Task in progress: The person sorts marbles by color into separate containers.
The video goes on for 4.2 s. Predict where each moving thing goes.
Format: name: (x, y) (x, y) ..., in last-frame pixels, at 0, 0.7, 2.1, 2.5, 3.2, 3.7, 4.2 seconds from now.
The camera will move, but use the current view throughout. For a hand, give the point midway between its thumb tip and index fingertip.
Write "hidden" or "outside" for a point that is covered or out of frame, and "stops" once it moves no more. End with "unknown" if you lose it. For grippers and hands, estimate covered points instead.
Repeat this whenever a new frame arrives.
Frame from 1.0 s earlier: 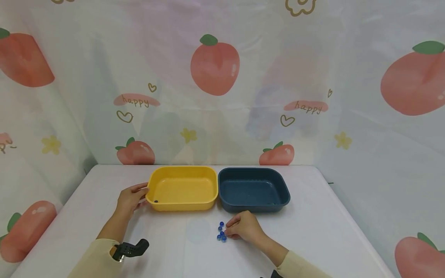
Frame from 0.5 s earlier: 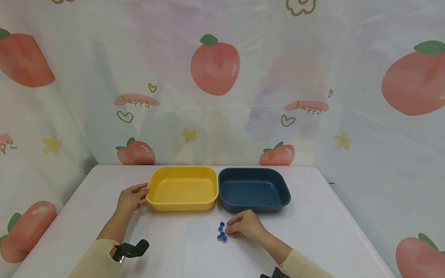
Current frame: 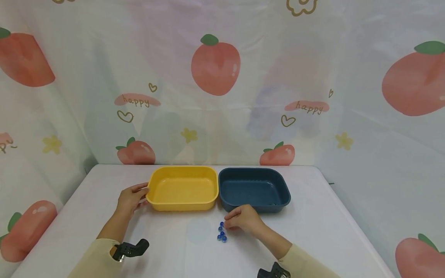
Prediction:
blue glass marble: (225, 226) (216, 210) (199, 196) (198, 196) (182, 202) hidden hidden
right hand: (232, 222) (224, 205) (208, 191) (208, 191) (213, 193) (227, 206) (230, 217)

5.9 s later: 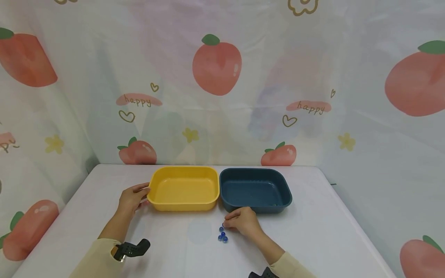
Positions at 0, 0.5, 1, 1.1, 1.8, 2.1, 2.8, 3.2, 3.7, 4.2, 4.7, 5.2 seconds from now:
blue glass marble: (223, 225) (222, 222) (218, 212) (217, 209) (213, 198) (212, 194) (209, 193) (207, 195) hidden hidden hidden hidden
right hand: (232, 222) (230, 219) (227, 208) (226, 206) (223, 193) (222, 191) (219, 189) (218, 189) (219, 190) (224, 197) (232, 214) (230, 221)

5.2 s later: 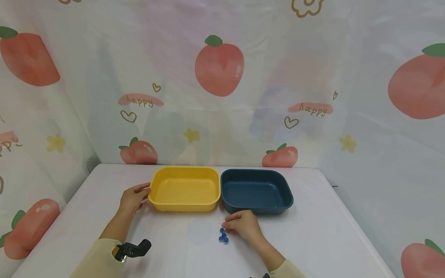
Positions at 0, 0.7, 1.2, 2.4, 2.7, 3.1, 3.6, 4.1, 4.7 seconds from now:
blue glass marble: (222, 230) (221, 230) (221, 230) (218, 216) (217, 207) (215, 200) (212, 197) (212, 197) (189, 179)
right hand: (231, 222) (229, 227) (229, 227) (226, 210) (226, 201) (224, 195) stops

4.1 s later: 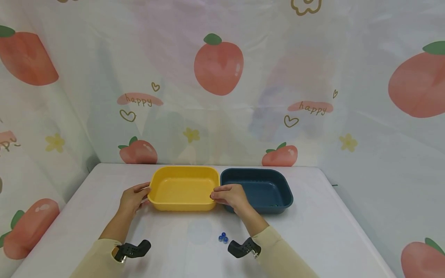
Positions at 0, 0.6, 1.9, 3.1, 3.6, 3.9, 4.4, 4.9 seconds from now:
blue glass marble: (211, 196) (189, 179) (189, 179) hidden hidden hidden hidden hidden
blue glass marble: (225, 239) (225, 239) (225, 239) (225, 239) (225, 239) (226, 237) (224, 227) (219, 206)
right hand: (221, 191) (221, 194) (237, 225) (232, 238) (233, 236) (235, 234) (232, 222) (229, 202)

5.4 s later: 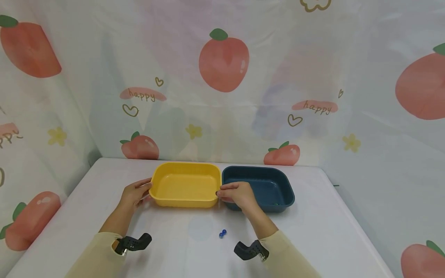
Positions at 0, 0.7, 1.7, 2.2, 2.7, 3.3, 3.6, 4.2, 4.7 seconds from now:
blue glass marble: (217, 193) (215, 192) (175, 178) stops
right hand: (227, 190) (224, 189) (228, 192) (228, 202) (234, 213) (236, 222) (235, 224) (233, 228) (232, 229)

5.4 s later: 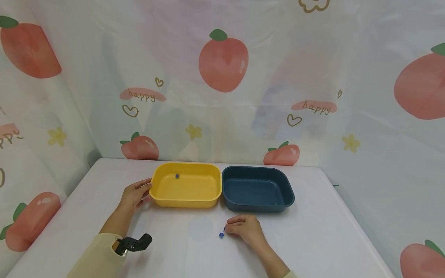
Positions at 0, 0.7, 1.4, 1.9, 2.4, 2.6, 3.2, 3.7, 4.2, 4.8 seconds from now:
blue glass marble: (225, 229) (224, 222) (218, 209) (214, 200) (211, 194) (211, 193) (209, 193) hidden hidden hidden
right hand: (234, 225) (234, 217) (227, 204) (224, 196) (221, 190) (221, 190) (220, 189) (220, 190) (224, 196) (233, 206)

